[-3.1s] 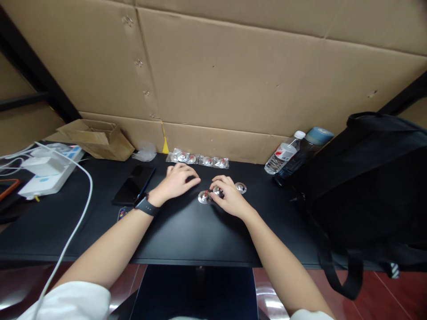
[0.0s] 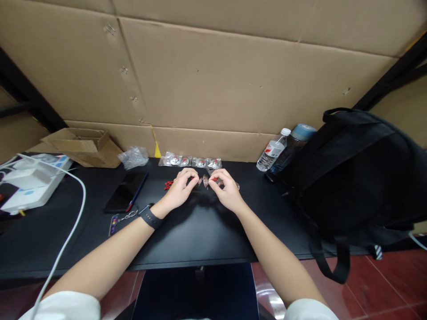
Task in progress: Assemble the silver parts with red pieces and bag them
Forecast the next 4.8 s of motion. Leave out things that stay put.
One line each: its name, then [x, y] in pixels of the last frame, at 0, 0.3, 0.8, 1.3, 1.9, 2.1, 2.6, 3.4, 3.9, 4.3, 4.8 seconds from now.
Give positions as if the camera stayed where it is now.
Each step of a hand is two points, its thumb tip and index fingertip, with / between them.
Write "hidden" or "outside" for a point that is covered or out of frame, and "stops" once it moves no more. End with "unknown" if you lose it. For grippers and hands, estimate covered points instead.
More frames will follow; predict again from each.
silver metal disc: [201, 181] [203, 182] [204, 183] [211, 177] [209, 189] [207, 191] [215, 188] [218, 194] [214, 193] [209, 193] [209, 192]
silver disc with red piece: [207, 181] [206, 182] [206, 182] [213, 177] [213, 190] [211, 192] [217, 190] [221, 195] [217, 193] [212, 194] [211, 191]
small clear plastic bag: [210, 173] [210, 173] [210, 173] [210, 173] [210, 173] [201, 183] [205, 193] [204, 184] stops
left hand: [198, 179]/[198, 182] [201, 180]/[201, 182] [201, 180]/[199, 180] [192, 175]/[193, 176] [187, 183]/[197, 177] [185, 188]/[201, 178] [189, 200]/[201, 203] [206, 209]/[216, 201] stops
right hand: [210, 181]/[210, 183] [207, 184]/[208, 183] [207, 185]/[209, 176] [214, 178]/[215, 172] [208, 194]/[207, 179] [207, 200]/[203, 183] [210, 195]/[208, 181] [220, 201]/[216, 193] [216, 197]/[215, 195] [217, 198]/[214, 197] [211, 197]/[215, 193]

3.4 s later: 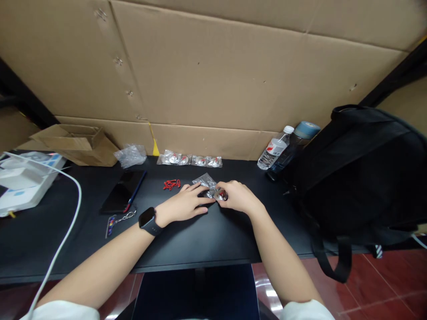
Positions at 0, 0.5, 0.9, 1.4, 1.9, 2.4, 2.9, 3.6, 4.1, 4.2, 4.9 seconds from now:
silver metal disc: [220, 194] [215, 193] [211, 193] [210, 191] [211, 188] [207, 183] [205, 183] [206, 186] [205, 185] stops
silver disc with red piece: [222, 195] [218, 193] [213, 193] [213, 191] [213, 187] [208, 184] stops
left hand: [208, 209]/[218, 201] [206, 210]/[217, 201] [207, 211]/[217, 202] [206, 211]/[215, 203] [205, 210]/[215, 203] [193, 201]/[204, 201] [198, 189]/[198, 189] [197, 189]/[203, 185] [199, 189]/[201, 187] [199, 186]/[199, 187] [198, 180]/[199, 181]
right hand: [222, 200]/[217, 193] [217, 197]/[217, 194] [219, 197]/[215, 197] [212, 196]/[216, 193] [213, 190]/[216, 182] [209, 188]/[212, 179] [213, 188]/[212, 188] [217, 186]/[207, 182] [211, 187]/[206, 185] [210, 186]/[206, 184] [210, 187]/[211, 176]

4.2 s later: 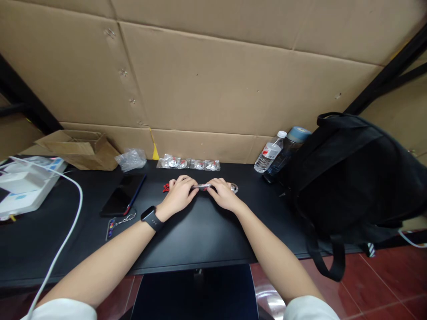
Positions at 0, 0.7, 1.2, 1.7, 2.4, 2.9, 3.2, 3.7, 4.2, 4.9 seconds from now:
silver metal disc: [203, 186] [202, 186] [201, 184] [190, 173] [170, 162] stops
silver disc with red piece: [204, 186] [203, 187] [203, 185] [193, 174] hidden hidden hidden hidden hidden hidden
small clear plastic bag: [203, 186] [201, 186] [201, 184] [189, 173] [170, 162] stops
silver metal disc: hidden hidden hidden hidden hidden [232, 186] [232, 187] [219, 184] [203, 186] [203, 184]
small red piece: hidden hidden hidden hidden hidden hidden [191, 195] [192, 195] [199, 189] [201, 188]
left hand: [197, 189]/[198, 190] [196, 183]/[197, 184] [196, 181]/[197, 182] [188, 174]/[185, 172] [182, 168]/[179, 170] [183, 188]/[180, 187] [190, 195]/[190, 195] [192, 192]/[190, 195] [198, 188]/[198, 188] [199, 189]/[200, 190]
right hand: [208, 189]/[205, 187] [208, 189]/[209, 178] [206, 190]/[208, 179] [211, 185]/[212, 174] [223, 189]/[222, 179] [232, 193]/[228, 183] [233, 193]/[229, 183] [219, 192]/[218, 181] [204, 195]/[204, 179] [202, 194]/[205, 177]

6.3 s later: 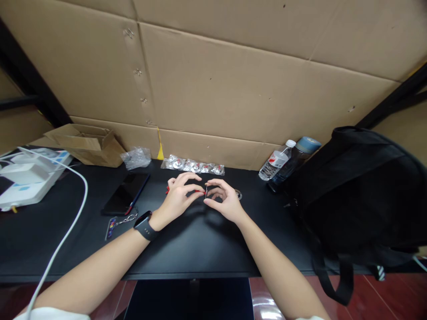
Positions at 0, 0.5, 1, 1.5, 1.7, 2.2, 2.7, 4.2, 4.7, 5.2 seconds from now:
silver metal disc: [206, 191] [205, 193] [204, 194] [203, 192] [204, 193] [204, 196] [202, 199] [214, 198] stops
small red piece: [204, 193] [204, 193] hidden hidden hidden [207, 195] [207, 197] [214, 194] hidden hidden
silver metal disc: hidden hidden hidden hidden hidden hidden hidden [234, 193] [212, 189] [205, 190]
left hand: [202, 191]/[203, 193] [201, 191]/[203, 193] [199, 192]/[202, 193] [198, 191]/[202, 194] [200, 193]/[203, 196] [204, 202]/[208, 190] [206, 205]/[207, 195] [177, 175]/[177, 178] [198, 188]/[198, 187] [202, 190]/[203, 191]
right hand: [205, 202]/[209, 184] [204, 203]/[207, 184] [201, 203]/[206, 188] [208, 194]/[206, 196] [207, 196]/[207, 197] [208, 197]/[207, 199] [211, 195]/[210, 197] [236, 198]/[233, 190] [214, 197]/[213, 185] [205, 199]/[209, 184]

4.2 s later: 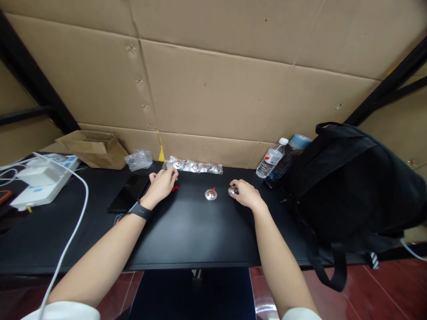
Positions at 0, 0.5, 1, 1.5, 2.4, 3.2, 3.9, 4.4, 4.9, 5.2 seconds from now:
silver metal disc: [232, 190] [210, 185] [203, 186] [202, 188] [203, 189] [201, 187] [206, 192] [205, 195] [198, 201] [196, 204]
small red piece: hidden [198, 184] [200, 188] [200, 189] [201, 190] [199, 187] [201, 192] [200, 195] [202, 201] [199, 203]
left hand: [177, 174]/[178, 177] [197, 185]/[197, 184] [201, 187]/[201, 188] [200, 187]/[202, 189] [200, 188]/[201, 189] [198, 186]/[200, 188] [200, 198]/[206, 184] [200, 201]/[206, 189] [197, 208]/[202, 199] [197, 210]/[201, 200]
right hand: [234, 195]/[231, 187] [212, 193]/[210, 181] [204, 194]/[207, 180] [202, 197]/[204, 182] [201, 198]/[204, 182] [203, 197]/[202, 189] [208, 195]/[206, 196] [208, 196]/[206, 197] [206, 202]/[205, 203] [203, 203]/[202, 204]

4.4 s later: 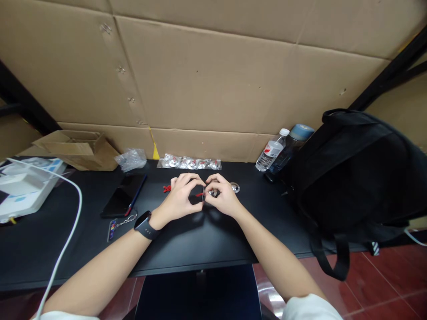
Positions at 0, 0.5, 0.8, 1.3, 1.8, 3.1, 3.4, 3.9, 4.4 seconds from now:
silver metal disc: [213, 191] [213, 191] [213, 191] [213, 191] [213, 191] [212, 195] [207, 188] stops
silver metal disc: [204, 194] [197, 200] [195, 204] [196, 206] [196, 206] [195, 205] [196, 195] [203, 186] [203, 187]
small red piece: [199, 195] [201, 200] [198, 203] [199, 206] [199, 206] [194, 203] [194, 193] [200, 186] [198, 186]
left hand: [199, 200]/[204, 188] [196, 208]/[201, 197] [197, 210]/[200, 199] [147, 173]/[144, 172] [140, 173]/[138, 170] [196, 203]/[196, 206] [194, 191]/[193, 193] [199, 185]/[199, 185] [200, 186]/[199, 186]
right hand: [207, 195]/[205, 196] [205, 200]/[205, 202] [202, 202]/[201, 203] [208, 194]/[205, 194] [209, 192]/[206, 193] [216, 194]/[215, 197] [214, 187]/[213, 190] [207, 185]/[208, 187] [207, 187]/[204, 179]

